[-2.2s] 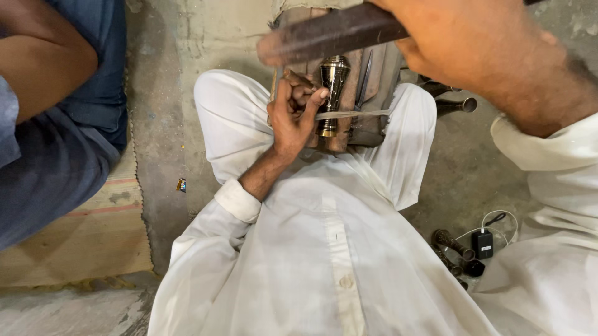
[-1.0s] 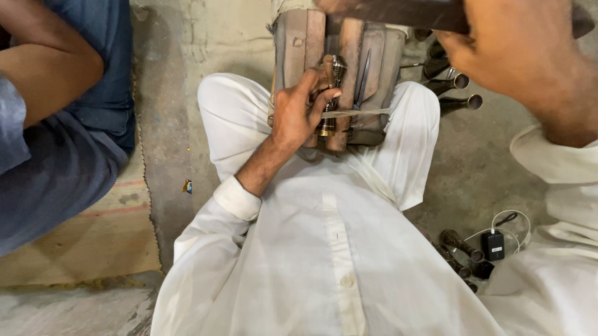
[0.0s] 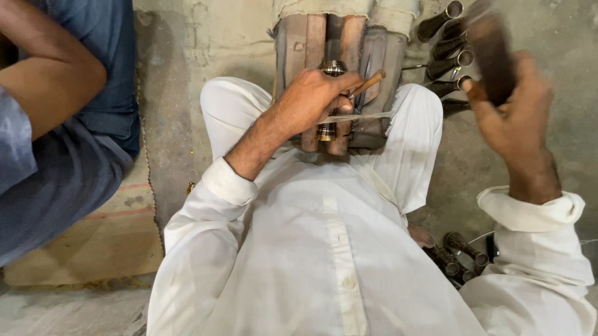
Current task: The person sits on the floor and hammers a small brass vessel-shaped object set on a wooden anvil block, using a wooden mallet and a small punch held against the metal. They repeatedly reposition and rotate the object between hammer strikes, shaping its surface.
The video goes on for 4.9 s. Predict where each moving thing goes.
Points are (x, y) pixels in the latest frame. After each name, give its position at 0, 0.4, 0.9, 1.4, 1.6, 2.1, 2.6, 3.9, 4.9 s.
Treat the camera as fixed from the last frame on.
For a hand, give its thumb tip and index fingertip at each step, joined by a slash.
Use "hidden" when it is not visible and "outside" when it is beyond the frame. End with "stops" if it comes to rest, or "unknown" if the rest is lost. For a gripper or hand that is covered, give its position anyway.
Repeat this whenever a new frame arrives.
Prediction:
dark wooden mallet stick: (497, 70) (457, 107) (440, 57) (461, 59) (470, 74) (461, 80) (459, 92) (428, 123) (395, 72)
small wood-handled punch: (365, 85) (342, 68) (315, 81) (336, 78) (344, 86) (364, 80) (367, 91) (351, 77) (291, 76)
left hand: (354, 105)/(358, 83) (340, 90)/(345, 68) (331, 93)/(316, 85) (337, 94)/(334, 73) (338, 97)/(339, 79) (350, 96)/(355, 76) (346, 106)/(357, 88) (344, 96)/(351, 72) (308, 90)/(293, 82)
right hand: (467, 92)/(482, 77) (447, 117)/(448, 95) (433, 64)/(436, 50) (456, 70)/(462, 55) (461, 79)/(462, 56) (446, 94)/(458, 77) (427, 115)/(440, 102) (416, 131)/(427, 116) (368, 80)/(385, 56)

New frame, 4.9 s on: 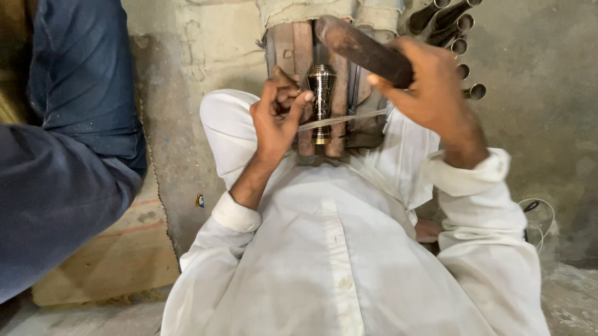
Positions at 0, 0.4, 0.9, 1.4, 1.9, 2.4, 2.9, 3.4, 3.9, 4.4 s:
dark wooden mallet stick: (392, 66) (334, 70) (378, 55) (418, 31) (450, 48) (455, 71) (441, 96) (446, 89) (462, 59) (431, 59)
small wood-handled punch: (290, 81) (267, 88) (306, 75) (312, 77) (345, 67) (354, 82) (344, 77) (353, 85) (348, 82) (317, 64)
left hand: (308, 93)/(293, 87) (288, 102)/(277, 85) (324, 85)/(311, 73) (329, 89)/(315, 81) (343, 89)/(341, 62) (334, 97)/(351, 77) (340, 95)/(338, 77) (341, 100)/(348, 83) (331, 94)/(340, 80) (331, 80)/(317, 67)
right hand: (366, 77)/(381, 52) (303, 87)/(323, 58) (358, 78)/(369, 53) (401, 39)/(396, 22) (440, 56)/(445, 32) (439, 82)/(453, 64) (432, 107)/(440, 89) (445, 94)/(453, 81) (449, 73)/(457, 52) (419, 68)/(425, 49)

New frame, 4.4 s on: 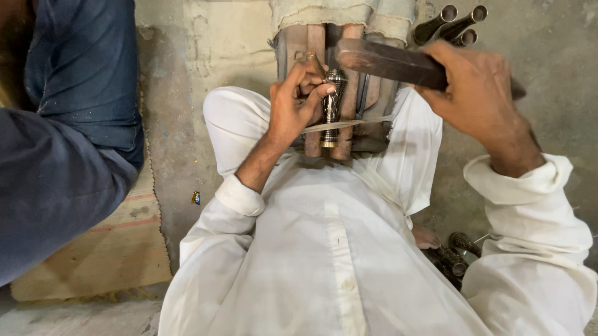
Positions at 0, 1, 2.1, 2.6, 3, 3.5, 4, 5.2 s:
dark wooden mallet stick: (430, 71) (472, 43) (473, 50) (444, 18) (467, 15) (459, 7) hidden (407, 116)
small wood-handled punch: (319, 68) (352, 73) (314, 65) (323, 68) (343, 67) (336, 70) (323, 68) (310, 62)
left hand: (331, 85)/(319, 72) (348, 90)/(349, 63) (330, 77)/(322, 62) (336, 78)/(327, 62) (343, 85)/(341, 58) (332, 80)/(340, 55) (334, 79)/(328, 60) (337, 76)/(339, 60)
right hand: (418, 79)/(425, 61) (460, 71)/(468, 38) (454, 62)/(447, 36) (429, 41)/(428, 14) (465, 38)/(467, 14) (456, 39)/(453, 7) unknown

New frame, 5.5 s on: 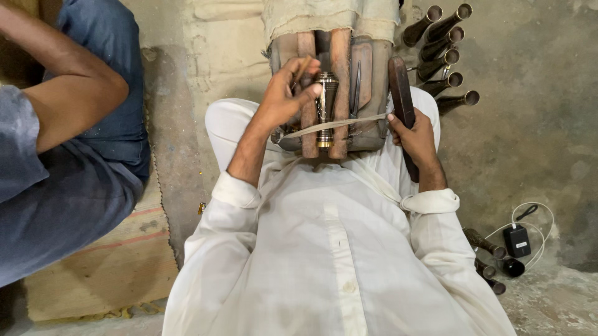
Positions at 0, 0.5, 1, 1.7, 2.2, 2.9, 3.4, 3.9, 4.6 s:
dark wooden mallet stick: (405, 116) (401, 120) (397, 122) (398, 120) (400, 122) (431, 98) (432, 102) (413, 123) (413, 118)
small wood-handled punch: (302, 71) (269, 68) (325, 52) (313, 69) (317, 42) (355, 83) (354, 87) (347, 56) (359, 46)
left hand: (324, 80)/(324, 59) (283, 82)/(283, 68) (323, 78)/(328, 63) (321, 93)/(315, 78) (327, 73)/(327, 55) (341, 100)/(342, 82) (342, 101)/(344, 82) (359, 77)/(356, 57) (367, 57)/(363, 31)
right hand: (379, 105)/(386, 111) (379, 111)/(385, 116) (374, 114)/(380, 117) (375, 112)/(380, 116) (376, 116)/(381, 114) (425, 107)/(434, 88) (432, 117)/(438, 91) (391, 120)/(394, 116) (389, 106)/(392, 109)

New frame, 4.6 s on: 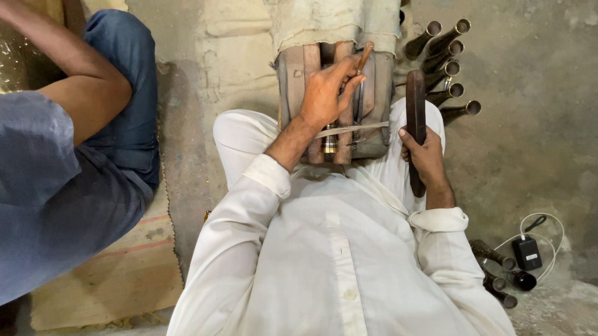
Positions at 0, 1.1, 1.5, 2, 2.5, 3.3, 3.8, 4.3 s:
dark wooden mallet stick: (417, 131) (420, 134) (413, 135) (411, 135) (427, 124) (431, 24) (407, 38) (347, 89)
small wood-handled punch: (363, 62) (363, 50) (361, 61) (296, 67) (340, 93) (326, 86) (299, 92) (285, 104)
left hand: (370, 72)/(366, 47) (372, 62)/(367, 36) (369, 72)/(366, 46) (317, 85)/(312, 63) (340, 113)/(341, 92) (342, 100)/(329, 88) (321, 98)/(309, 89) (304, 102)/(298, 97)
right hand: (392, 119)/(395, 122) (395, 125)/(399, 123) (389, 125)/(393, 125) (387, 126)/(389, 128) (405, 134)/(412, 111) (428, 46)/(405, 18) (393, 58)/(385, 32) (318, 110)/(324, 88)

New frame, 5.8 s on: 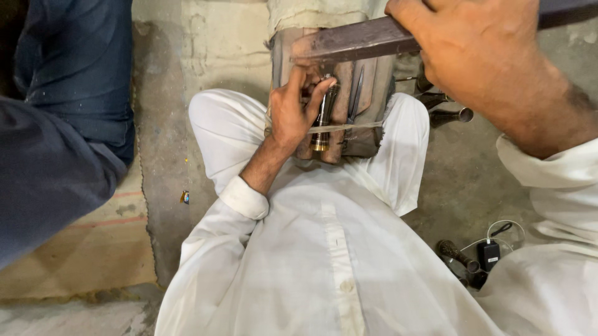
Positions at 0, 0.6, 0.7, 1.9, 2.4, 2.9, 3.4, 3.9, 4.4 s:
dark wooden mallet stick: (439, 31) (443, 66) (442, 75) (453, 41) (431, 12) (416, 21) (398, 31) (439, 55) (453, 85)
small wood-handled punch: (316, 73) (295, 46) (312, 46) (340, 65) (318, 63) (304, 73) (311, 84) (316, 65) (355, 85)
left hand: (331, 82)/(314, 75) (318, 65)/(308, 45) (326, 72)/(319, 48) (339, 84)/(333, 65) (332, 78)/(316, 67) (326, 80)/(306, 83) (329, 88)/(311, 88) (324, 77)/(313, 65) (342, 101)/(346, 83)
right hand: (431, 39)/(411, 22) (432, 88)/(439, 58) (424, 96)/(433, 67) (442, 60)/(443, 29) (420, 28)/(426, 8) unknown

